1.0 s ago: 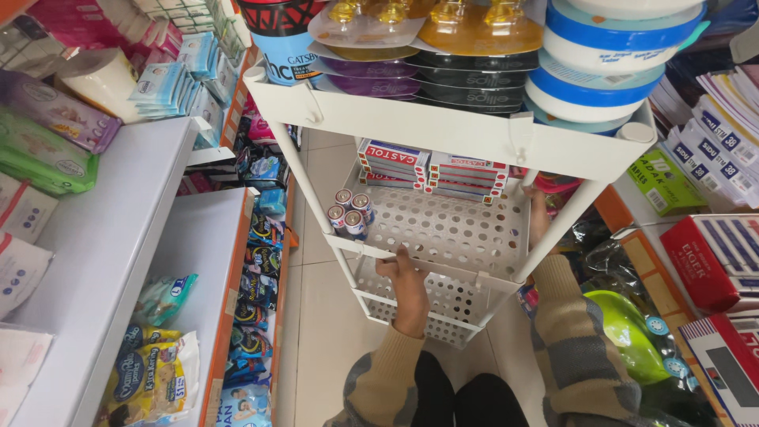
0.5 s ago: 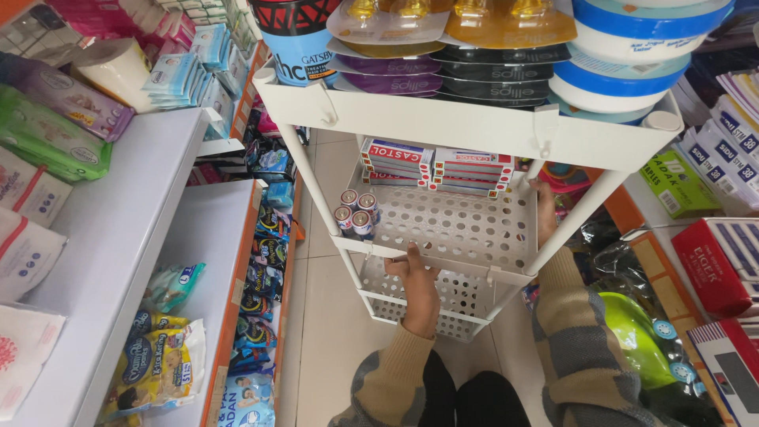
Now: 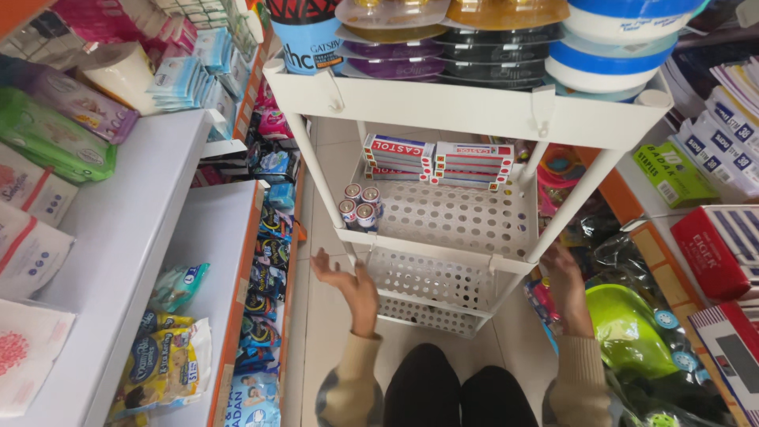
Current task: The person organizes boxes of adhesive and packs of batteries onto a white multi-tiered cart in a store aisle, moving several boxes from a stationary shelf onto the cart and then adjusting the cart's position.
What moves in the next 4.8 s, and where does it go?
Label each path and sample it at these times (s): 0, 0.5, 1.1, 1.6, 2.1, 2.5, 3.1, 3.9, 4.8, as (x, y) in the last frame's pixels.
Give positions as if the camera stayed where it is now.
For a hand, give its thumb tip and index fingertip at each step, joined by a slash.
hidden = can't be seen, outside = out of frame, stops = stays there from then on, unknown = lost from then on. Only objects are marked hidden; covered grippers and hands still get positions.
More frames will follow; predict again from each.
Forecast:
stack of red and blue Castol glue boxes: (398, 158) (398, 158) (398, 158) (398, 158) (398, 158) (383, 161) (384, 165) (384, 170) (375, 169)
left hand: (362, 263)/(309, 259) (356, 251)/(359, 250) (364, 271)/(367, 269) (313, 236)/(323, 222) (362, 196)/(339, 148) (354, 183)/(343, 160) (359, 185)/(350, 168) (356, 189)/(355, 177) (350, 181)/(346, 161)
right hand: (556, 258)/(547, 237) (500, 288)/(504, 279) (507, 267)/(508, 259) (520, 276)/(521, 276) (440, 186)/(430, 161) (412, 170)/(395, 147) (396, 176)/(390, 149) (401, 178)/(398, 148) (393, 182)/(380, 154)

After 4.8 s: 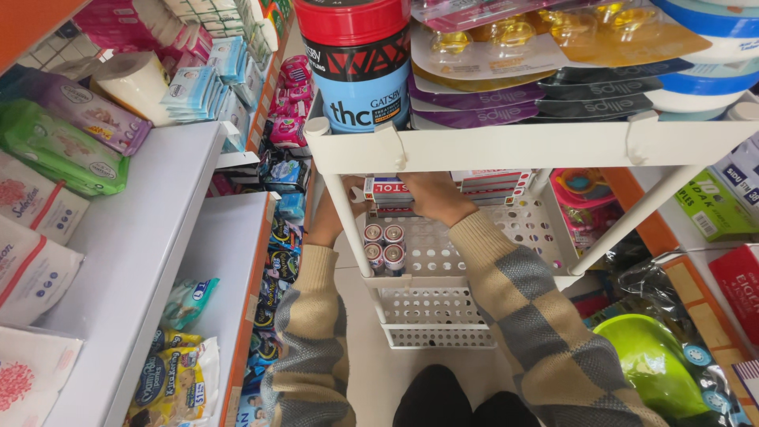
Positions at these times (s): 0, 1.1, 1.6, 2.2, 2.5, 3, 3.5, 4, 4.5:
stack of white and red Castol glue boxes: (489, 185) (484, 186) (485, 189) (488, 180) (492, 184) (503, 191) (511, 188) stops
stack of red and blue Castol glue boxes: (401, 195) (405, 210) stops
left hand: (372, 205)/(369, 183) (352, 208)/(366, 183) (451, 243)/(456, 214) (474, 176)/(445, 193) (468, 179)/(443, 194) (476, 182)/(471, 190) (480, 178)/(471, 188) (479, 173)/(468, 171) (482, 177)/(466, 162)
right hand: (415, 206)/(403, 176) (461, 198)/(468, 170) (475, 200)/(480, 170) (520, 168)/(519, 182) (525, 175)/(524, 185) (538, 183)/(533, 190) (520, 199)/(530, 195) (510, 204)/(525, 193) (508, 201)/(542, 181)

